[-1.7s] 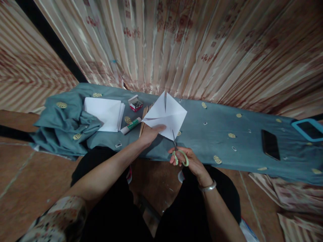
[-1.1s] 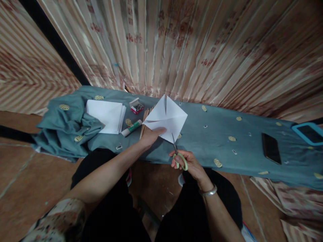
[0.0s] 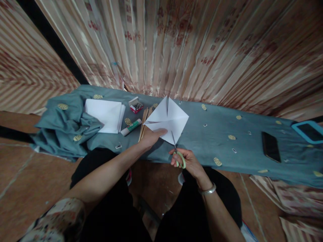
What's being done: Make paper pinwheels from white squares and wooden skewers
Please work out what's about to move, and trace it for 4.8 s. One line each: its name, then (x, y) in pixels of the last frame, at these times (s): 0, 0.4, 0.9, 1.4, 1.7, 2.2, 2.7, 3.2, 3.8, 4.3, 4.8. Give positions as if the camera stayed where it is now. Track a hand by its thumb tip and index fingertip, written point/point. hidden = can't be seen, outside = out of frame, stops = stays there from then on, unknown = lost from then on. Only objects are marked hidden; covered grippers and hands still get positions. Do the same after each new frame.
white paper square with diagonal cuts: (168, 120) (168, 121) (169, 123) (171, 125) (171, 125) (172, 127) (172, 126) (172, 126) (166, 124) (181, 146) (188, 129)
green-handled scissors: (177, 153) (177, 152) (177, 151) (179, 152) (178, 152) (179, 151) (179, 151) (180, 152) (202, 155) (207, 146) (207, 138)
left hand: (168, 131)/(164, 124) (169, 131)/(165, 124) (169, 133)/(166, 127) (170, 136)/(167, 128) (170, 136)/(167, 128) (171, 137)/(168, 131) (171, 137)/(168, 131) (171, 137)/(168, 129) (165, 133)/(161, 124) (176, 152)/(174, 142) (188, 145)/(185, 134)
right hand: (172, 154)/(169, 155) (172, 154)/(170, 155) (172, 153)/(171, 155) (172, 153)/(171, 156) (172, 153)/(171, 156) (172, 154)/(172, 158) (172, 153)/(174, 160) (173, 154)/(172, 157) (197, 155)/(191, 154) (196, 151)/(199, 142) (195, 138)/(197, 136)

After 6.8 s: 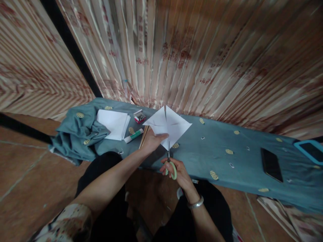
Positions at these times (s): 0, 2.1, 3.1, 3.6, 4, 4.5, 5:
white paper square with diagonal cuts: (168, 126) (169, 129) (171, 132) (172, 133) (172, 134) stops
left hand: (168, 135)/(163, 127) (169, 139)/(166, 132) (169, 141)/(168, 135) (170, 143)/(169, 135) (171, 144)/(170, 137) stops

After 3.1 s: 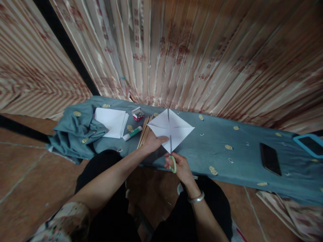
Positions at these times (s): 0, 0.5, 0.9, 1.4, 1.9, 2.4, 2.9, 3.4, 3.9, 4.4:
white paper square with diagonal cuts: (170, 128) (170, 130) (171, 131) (172, 133) (172, 132) (171, 132) (171, 132) (170, 133) (178, 147) (177, 148)
green-handled scissors: (172, 157) (172, 156) (173, 156) (173, 156) (173, 156) (173, 156) (173, 157) (202, 160) (204, 153) (197, 152)
left hand: (168, 138)/(166, 132) (169, 140)/(167, 132) (170, 141)/(168, 134) (170, 142)/(169, 136) (169, 141)/(168, 135) (170, 142)/(169, 135) (169, 142)/(168, 135) (170, 142)/(167, 134) (177, 150)/(174, 147) (167, 138)/(168, 132)
right hand: (164, 158)/(164, 158) (164, 158)/(165, 158) (165, 157)/(165, 159) (166, 157)/(166, 159) (166, 157)/(166, 160) (165, 157)/(167, 162) (165, 159)/(166, 160) (193, 161)/(193, 158) (198, 154)/(202, 150) (194, 155)/(200, 150)

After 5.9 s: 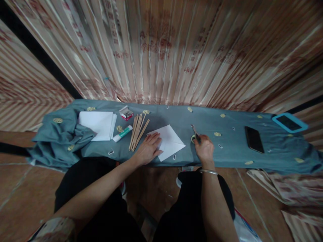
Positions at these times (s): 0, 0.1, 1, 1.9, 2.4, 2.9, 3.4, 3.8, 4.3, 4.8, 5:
green and white glue stick: (124, 133) (124, 133) (124, 133) (124, 133) (124, 133) (124, 133) (126, 132) (128, 131) (127, 133) (137, 131) (140, 132)
white glue stick cap: (116, 139) (116, 139) (116, 139) (116, 139) (116, 139) (116, 139) (116, 139) (120, 139) (127, 139) (135, 139) (139, 142)
left hand: (161, 151)/(162, 140) (159, 151)/(160, 141) (156, 153)/(157, 140) (155, 153)/(154, 140) (155, 154)/(154, 141) (154, 150)/(154, 136) (138, 137)/(138, 124) (130, 131)/(131, 121) (126, 135)/(127, 128) (135, 127)/(139, 125) (139, 129)/(141, 127)
right hand: (196, 139)/(197, 135) (191, 137)/(193, 133) (181, 143)/(183, 136) (184, 144)/(183, 138) (186, 146)/(183, 139) (176, 143)/(176, 137) (163, 140)/(164, 134) (161, 138)/(162, 133) (162, 136)/(163, 131) (155, 134)/(155, 131) (146, 137)/(144, 137)

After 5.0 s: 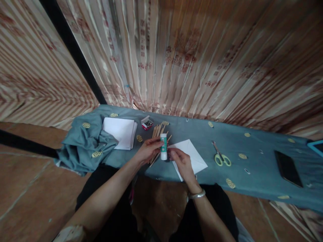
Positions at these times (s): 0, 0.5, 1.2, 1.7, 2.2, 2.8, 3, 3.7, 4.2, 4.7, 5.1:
green and white glue stick: (164, 145) (167, 149) (182, 147) (198, 150) (208, 152) (203, 151) (199, 152) (195, 150) (194, 150) (191, 151) (193, 153)
white glue stick cap: (164, 157) (164, 160) (172, 153) (146, 141) stops
left hand: (166, 143)/(165, 140) (169, 148)/(169, 142) (175, 156)/(173, 152) (147, 143)/(149, 139) (152, 144)/(153, 134) (186, 177)/(191, 165) stops
right hand: (170, 151)/(167, 150) (162, 155)/(162, 152) (181, 149)/(179, 145) (196, 150)/(195, 148) (206, 151)/(206, 152) (198, 152)/(198, 152) (191, 156)/(194, 153) (190, 155)/(191, 153) (188, 155)/(190, 153) (187, 156)/(189, 155) (188, 158)/(189, 155)

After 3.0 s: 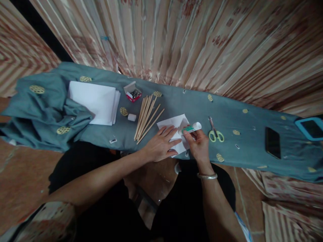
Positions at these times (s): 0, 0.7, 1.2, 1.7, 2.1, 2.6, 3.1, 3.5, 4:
green and white glue stick: (192, 128) (188, 127) (186, 127) (184, 127) (185, 129) (187, 130) (189, 130) (189, 128) (188, 127)

